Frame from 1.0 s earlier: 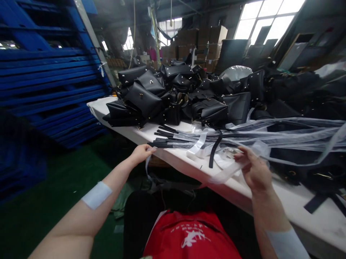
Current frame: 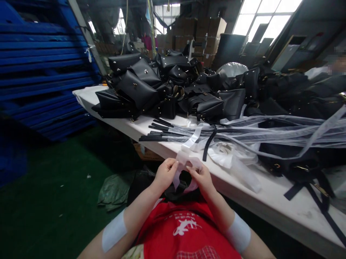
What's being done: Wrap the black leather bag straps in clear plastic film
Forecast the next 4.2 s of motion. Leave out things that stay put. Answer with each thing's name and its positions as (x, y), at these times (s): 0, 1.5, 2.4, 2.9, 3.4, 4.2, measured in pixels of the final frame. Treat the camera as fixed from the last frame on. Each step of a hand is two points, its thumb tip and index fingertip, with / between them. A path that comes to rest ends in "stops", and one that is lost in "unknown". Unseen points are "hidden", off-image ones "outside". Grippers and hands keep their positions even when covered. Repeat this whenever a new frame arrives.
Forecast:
clear plastic film sleeve: (184, 167) (173, 175) (176, 178) (176, 179) stops
left hand: (180, 163)/(182, 168) (175, 159)/(174, 163) (184, 170)/(179, 173) (183, 172)/(177, 169) (183, 165)/(181, 169) (179, 169)/(178, 174)
right hand: (186, 168)/(186, 165) (187, 167)/(182, 177) (178, 175)/(176, 181) (180, 175)/(178, 178) (174, 183)/(173, 187) (175, 182)/(174, 187)

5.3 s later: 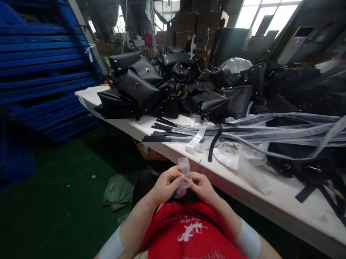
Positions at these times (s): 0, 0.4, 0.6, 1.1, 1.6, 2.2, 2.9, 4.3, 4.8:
clear plastic film sleeve: (184, 178) (182, 176) (187, 177) (180, 178) (177, 175) (177, 178) (179, 181) (177, 177) (173, 185)
black leather strap: (214, 142) (214, 142) (214, 142) (215, 142) (202, 155) (201, 154) (195, 153) (181, 146) (180, 152)
left hand: (185, 176)/(188, 181) (186, 183)/(186, 168) (189, 180)/(191, 175) (184, 172)/(179, 180) (180, 172)/(176, 179) (184, 176)/(184, 180) (184, 174)/(185, 182) (176, 166)/(180, 170) (175, 167)/(179, 174)
right hand: (184, 182)/(182, 188) (188, 177)/(186, 181) (187, 178)/(185, 182) (209, 147)/(213, 148) (202, 173)/(199, 184) (191, 167)/(185, 167) (185, 170)/(181, 169) unknown

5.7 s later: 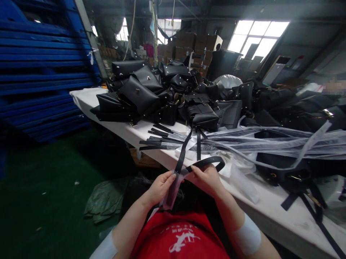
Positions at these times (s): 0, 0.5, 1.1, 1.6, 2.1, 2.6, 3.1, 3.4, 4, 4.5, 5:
clear plastic film sleeve: (172, 191) (173, 195) (170, 195) (171, 199) (173, 196) (166, 202) (176, 205) (174, 199) (176, 192) (175, 196) (175, 197)
black leather strap: (182, 156) (186, 159) (183, 162) (183, 161) (185, 159) (183, 157) (185, 158) (177, 157) (181, 153) (188, 160) (184, 162)
black leather strap: (205, 162) (204, 171) (198, 172) (200, 165) (200, 158) (195, 157) (220, 164) (194, 162) (196, 160) (200, 148) (192, 156)
left hand: (177, 175)/(182, 180) (180, 180)/(182, 186) (178, 180)/(178, 188) (180, 178)/(181, 186) (180, 177)/(181, 185) (177, 177)/(174, 187) (179, 194)/(184, 198) (177, 178)/(182, 182) (179, 173)/(182, 181) (180, 178)/(180, 187) (181, 180)/(180, 188)
right hand: (191, 166)/(191, 173) (186, 180)/(189, 183) (201, 164)/(193, 159) (184, 162)/(175, 166) (185, 156)/(180, 159) (183, 153)/(181, 155) (187, 183)/(177, 194) (176, 166)/(172, 170) (179, 161)/(176, 164) (191, 142)/(187, 146) (185, 150)/(183, 152)

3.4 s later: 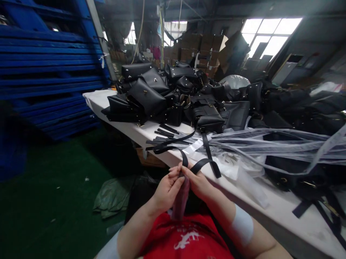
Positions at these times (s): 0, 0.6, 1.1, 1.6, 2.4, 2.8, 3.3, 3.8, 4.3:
clear plastic film sleeve: (181, 199) (183, 191) (182, 195) (181, 197) (185, 205) (183, 199) (183, 197) (181, 200) (183, 196)
black leather strap: (184, 158) (188, 154) (195, 161) (190, 162) (196, 150) (187, 159) (186, 159) (192, 161) (188, 156)
black leather strap: (201, 163) (203, 161) (206, 149) (198, 157) (210, 152) (205, 160) (201, 169) (205, 154) (202, 165)
left hand: (184, 178)/(189, 183) (185, 173)/(189, 181) (187, 178)/(186, 187) (187, 180)/(186, 188) (184, 195)/(193, 203) (186, 185)/(190, 190) (186, 180)/(188, 190) (185, 184)/(187, 194) (188, 178)/(190, 187)
right hand: (183, 166)/(179, 170) (185, 162)/(182, 164) (198, 143)/(194, 147) (192, 150)/(189, 153) (195, 165)/(184, 176) (187, 166)/(182, 169) (182, 170)/(178, 175) (192, 152)/(188, 157) (184, 166)/(176, 175)

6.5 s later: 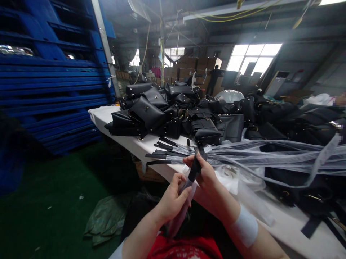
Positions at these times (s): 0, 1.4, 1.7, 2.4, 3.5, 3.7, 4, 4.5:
clear plastic film sleeve: (183, 207) (178, 182) (179, 185) (182, 189) (197, 165) (203, 172) (204, 195) (199, 200)
black leather strap: (192, 170) (180, 163) (184, 167) (187, 168) (202, 154) (211, 146) (206, 169) (204, 166)
black leather strap: (201, 158) (191, 167) (194, 164) (198, 159) (221, 141) (226, 145) (221, 157) (219, 159)
left hand: (191, 187)/(186, 184) (176, 179)/(181, 178) (178, 179)/(182, 187) (181, 179)/(184, 188) (208, 147)/(203, 160) (213, 152)/(206, 164) (208, 164)/(205, 171) (201, 172)/(200, 184)
right hand: (197, 153)/(190, 160) (195, 155)/(178, 164) (196, 153)/(180, 162) (194, 160)/(176, 171) (213, 127)/(193, 137) (208, 136)/(190, 147) (211, 142)/(191, 155) (208, 140)/(187, 153)

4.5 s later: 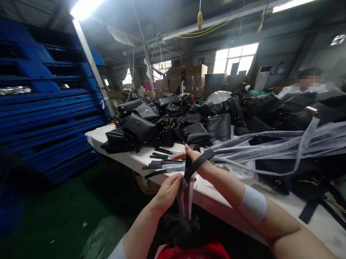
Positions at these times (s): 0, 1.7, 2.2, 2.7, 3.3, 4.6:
clear plastic film sleeve: (185, 201) (149, 150) (147, 150) (151, 166) (156, 166) (139, 143)
black leather strap: (188, 169) (144, 137) (143, 136) (150, 152) (160, 132) (138, 75)
black leather strap: (201, 160) (164, 71) (189, 145) (167, 106) (171, 106) outside
left hand: (185, 175)/(187, 186) (143, 80)/(146, 96) (147, 98)/(150, 109) (152, 118)/(154, 130) (152, 122)/(156, 130) outside/(144, 58)

